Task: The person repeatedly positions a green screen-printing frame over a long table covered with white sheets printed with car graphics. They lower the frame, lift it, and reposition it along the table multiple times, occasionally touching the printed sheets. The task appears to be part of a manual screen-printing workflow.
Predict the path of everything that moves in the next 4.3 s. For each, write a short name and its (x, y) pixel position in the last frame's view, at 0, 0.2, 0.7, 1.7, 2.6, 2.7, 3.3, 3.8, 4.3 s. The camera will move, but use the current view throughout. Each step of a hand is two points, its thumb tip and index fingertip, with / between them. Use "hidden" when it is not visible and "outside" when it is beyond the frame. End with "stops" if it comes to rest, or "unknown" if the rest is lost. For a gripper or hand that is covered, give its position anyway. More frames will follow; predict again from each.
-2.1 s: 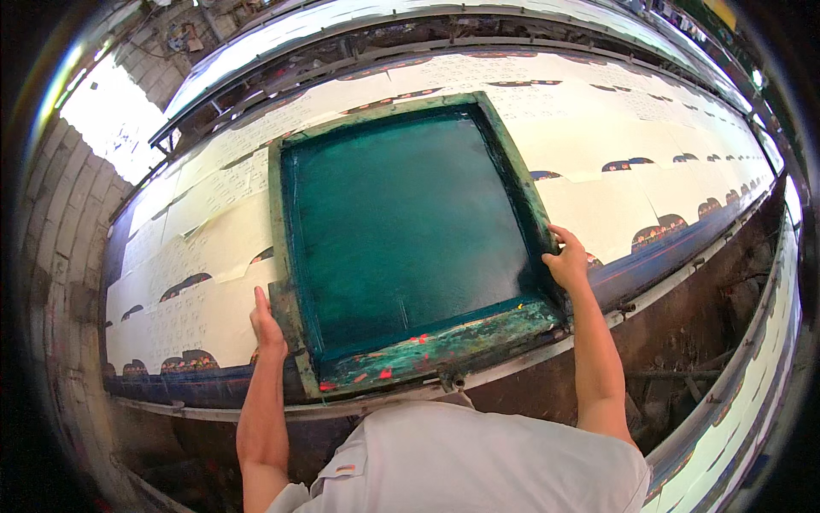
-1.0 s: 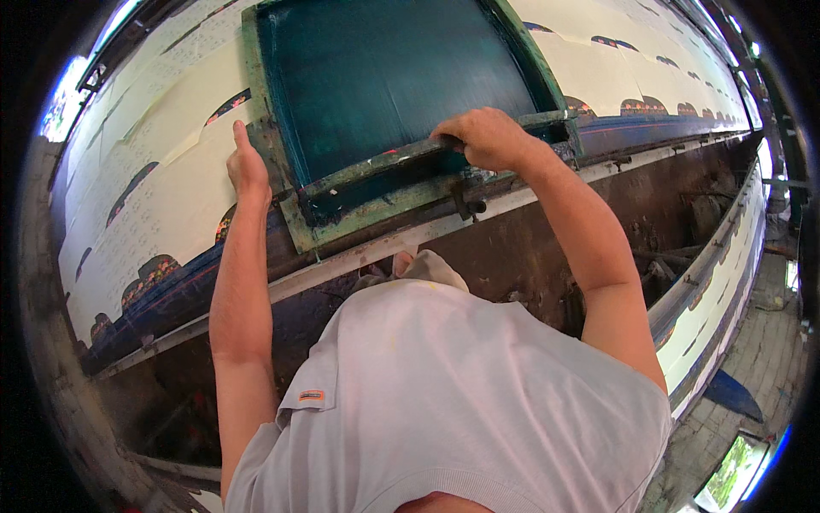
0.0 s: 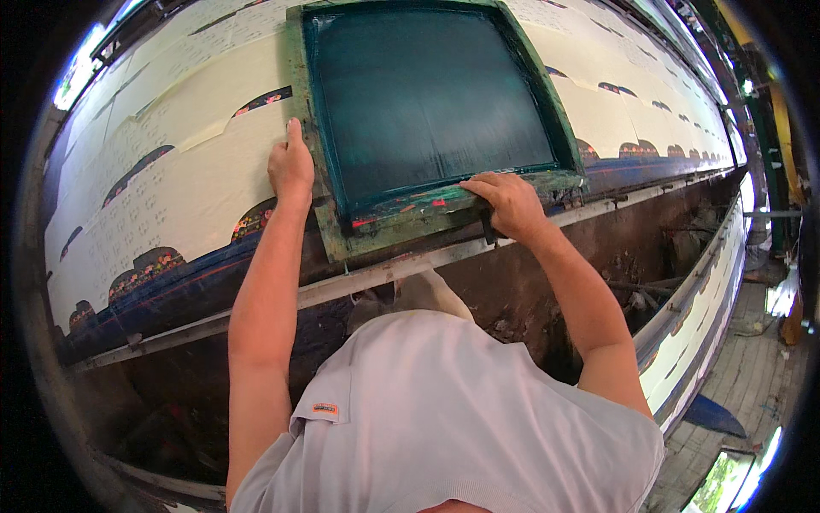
green screen-printing frame: (429, 113) (428, 105) (424, 103) (421, 107) (430, 107) (431, 106) (441, 108) (441, 106) (498, 90)
paint-stained squeegee: (468, 196) (461, 162) (416, 43) (411, 30) (458, 192) (464, 192) (472, 204) stops
left hand: (292, 119)/(298, 147) (288, 127)/(296, 150) (272, 160)/(283, 174) (270, 160)/(275, 177) (272, 133)/(274, 145) (271, 131)/(272, 143) (239, 151)/(233, 168) (247, 147)/(248, 173) (259, 112)/(285, 137)
right hand: (492, 199)/(465, 182) (478, 164)/(453, 146) (422, 42)/(404, 34) (420, 28)/(403, 24) (465, 201)/(456, 182) (462, 217)/(457, 188) (558, 149)/(564, 132) (549, 145)/(555, 118) (588, 121)/(588, 100)

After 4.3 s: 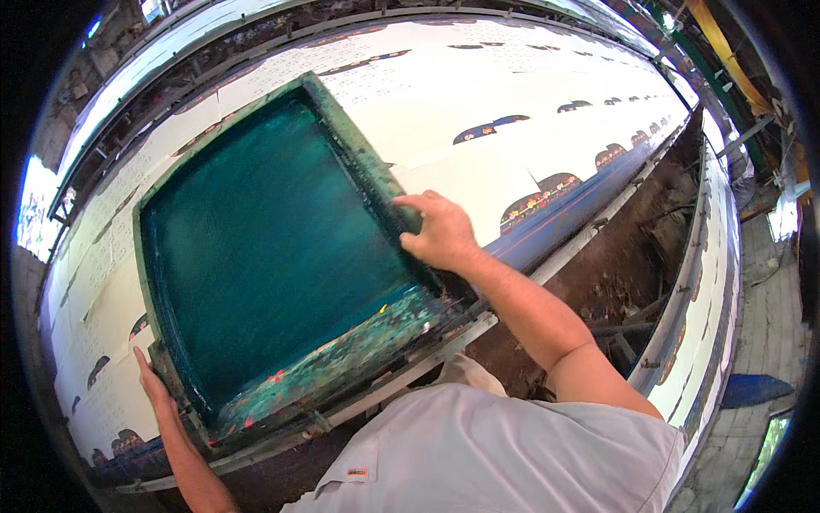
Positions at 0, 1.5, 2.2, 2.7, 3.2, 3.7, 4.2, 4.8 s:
green screen-printing frame: (284, 256) (527, 147) (515, 169) (516, 161) (527, 152) (520, 149) (510, 148) (508, 152)
paint-stained squeegee: (327, 364) (327, 364) (570, 215) (558, 200) (564, 212) (513, 144) (462, 85) (463, 80)
left hand: (135, 348)/(163, 353) (425, 185)/(442, 198) (432, 180)/(440, 197) (432, 179)/(428, 201) (456, 171)/(441, 189) (451, 181)/(443, 196) (445, 196)/(446, 214) (443, 198)/(444, 217)
right hand: (407, 235)/(398, 203) (589, 159)/(585, 138) (599, 213)/(589, 199) (579, 193)/(565, 189) (583, 204)/(570, 197) (528, 143)/(514, 135) (476, 85)/(462, 81) (477, 79)/(461, 76)

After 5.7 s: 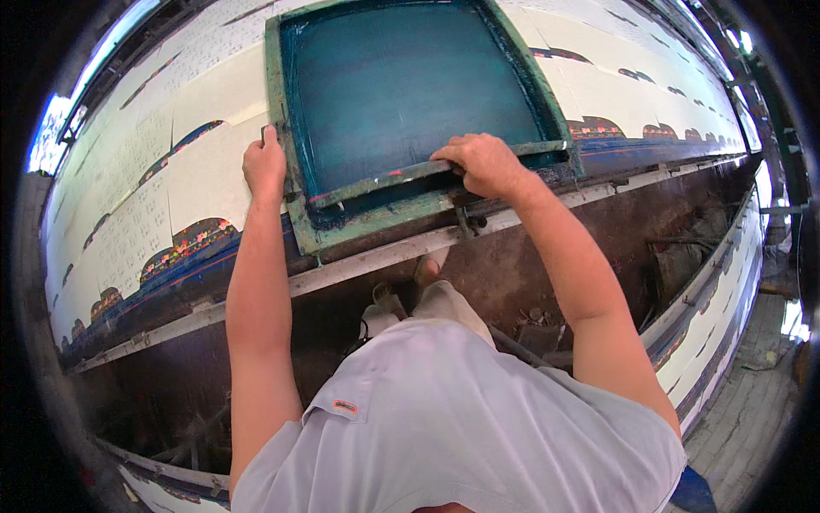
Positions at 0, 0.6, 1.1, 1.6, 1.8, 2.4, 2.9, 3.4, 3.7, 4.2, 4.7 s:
green screen-printing frame: (407, 105) (398, 115) (357, 120) (382, 121) (424, 96) (449, 80) (586, 75) (630, 88) (636, 89) (635, 90) (620, 91)
paint-stained squeegee: (442, 165) (450, 185) (450, 185) (450, 185) (450, 185) (450, 185) (450, 185) (450, 185) (450, 185) (450, 185) (657, 153)
left hand: (267, 128)/(269, 145) (242, 140)/(240, 149) (214, 149)/(206, 164) (224, 148)/(218, 164) (234, 145)/(237, 168) (227, 127)/(253, 155) (420, 24)/(433, 61) (560, 59)/(558, 82) (582, 70)/(577, 90) (584, 78)/(580, 91) (578, 81)/(569, 102)
right hand: (462, 167)/(439, 159) (557, 186)/(560, 171) (639, 223)/(642, 213) (572, 144)/(573, 132) (534, 125)/(545, 102) (558, 101)/(561, 70) (640, 100)/(641, 78) (664, 123)/(667, 106) (666, 126)/(668, 109) (666, 128)/(668, 110) (667, 165)/(666, 153)

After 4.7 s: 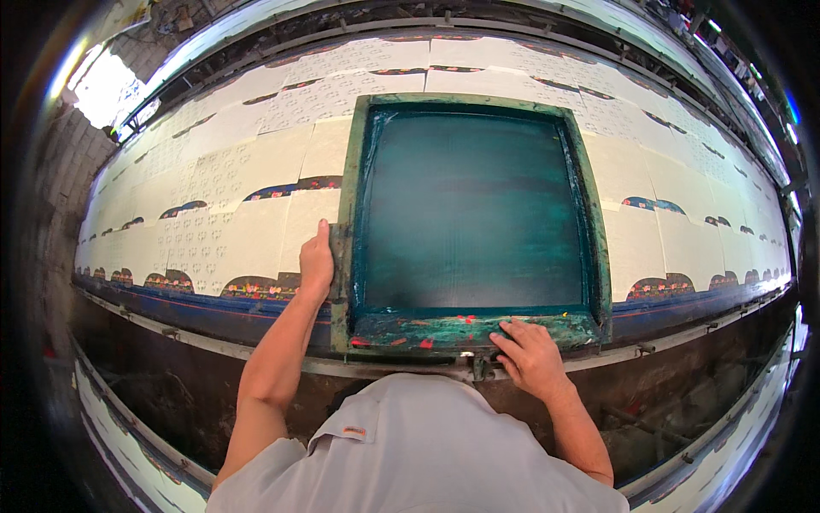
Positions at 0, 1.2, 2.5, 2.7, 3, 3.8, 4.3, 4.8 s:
paint-stained squeegee: (477, 332) (476, 282) (468, 110) (472, 112) (475, 153) (479, 317) (490, 327) (499, 332)
left hand: (320, 221)/(335, 244) (339, 224)/(344, 234) (317, 247)/(327, 253) (317, 246)/(326, 252) (321, 237)/(326, 248) (330, 219)/(334, 223) (313, 215)/(313, 222) (299, 226)/(294, 236)
right hand: (505, 355)/(496, 336) (493, 292)/(469, 272) (480, 113)/(463, 104) (482, 116)/(468, 112) (484, 154)/(469, 148) (482, 324)/(470, 307) (497, 345)/(498, 316) (587, 281)/(599, 257)

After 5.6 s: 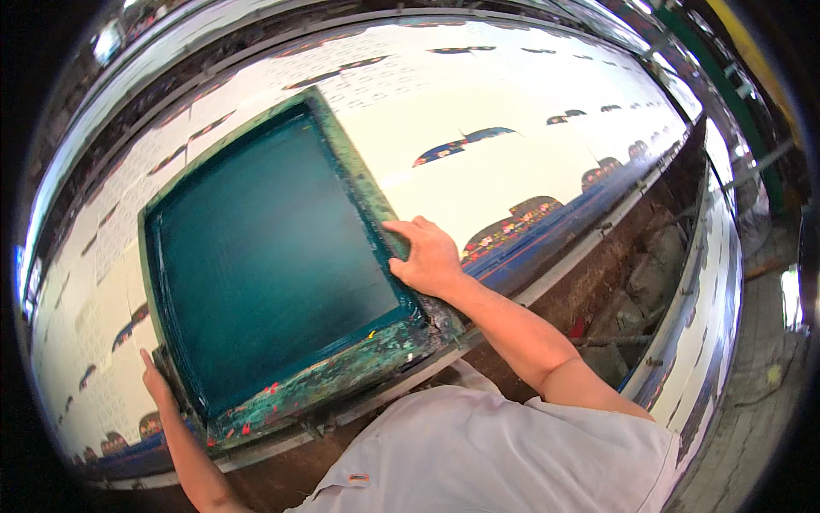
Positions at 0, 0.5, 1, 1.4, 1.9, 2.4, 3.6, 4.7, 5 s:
green screen-printing frame: (282, 263) (395, 199) (520, 155) (540, 149) (546, 149) (528, 159) (540, 155) (524, 155) (526, 160)
paint-stained squeegee: (320, 382) (320, 382) (320, 382) (320, 382) (320, 382) (596, 211) (560, 167) (488, 81) (491, 83)
left hand: (139, 351)/(163, 367) (170, 281)/(216, 290) (368, 192)/(398, 209) (436, 185)/(458, 203) (456, 183)/(470, 197) (456, 185)/(457, 199) (474, 178)/(463, 193) (470, 198)/(470, 216) (468, 195)/(467, 215)
right hand: (396, 258)/(389, 225) (512, 185)/(504, 159) (584, 167)/(580, 144) (595, 165)/(592, 144) (597, 167)/(595, 147) (604, 221)/(597, 209) (565, 169)/(553, 161) (494, 83)/(481, 76) (498, 86)/(483, 84)

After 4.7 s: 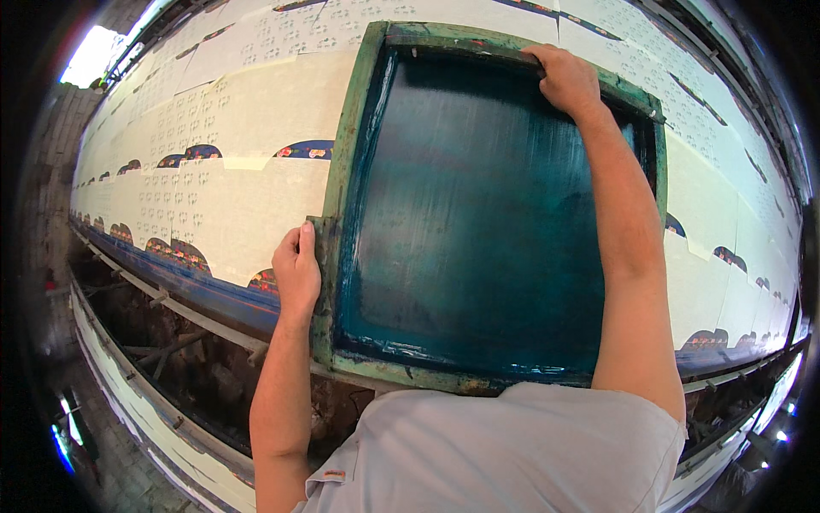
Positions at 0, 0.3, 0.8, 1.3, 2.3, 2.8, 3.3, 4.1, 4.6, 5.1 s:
green screen-printing frame: (497, 205) (495, 214) (500, 221) (503, 224) (515, 220) (529, 227) (608, 246) (729, 287) (734, 290) (735, 289)
paint-stained squeegee: (528, 59) (531, 64) (519, 210) (487, 343) (516, 386) stops
left hand: (306, 223)/(315, 239) (307, 218)/(315, 235) (315, 203)/(322, 212) (321, 187)/(326, 192) (281, 197)/(276, 202) (277, 191)/(293, 206) (296, 184)/(342, 214) (676, 257)/(659, 258) (689, 283)/(679, 292) (689, 282)/(679, 284)
right hand: (546, 69)/(527, 48) (548, 76)/(527, 62) (537, 218)/(516, 196) (506, 345)/(489, 327) (608, 322)/(636, 297) (614, 318)/(635, 293) (671, 322)/(689, 299) (735, 326)/(747, 309) (736, 328)/(747, 314) (738, 331)/(749, 318)

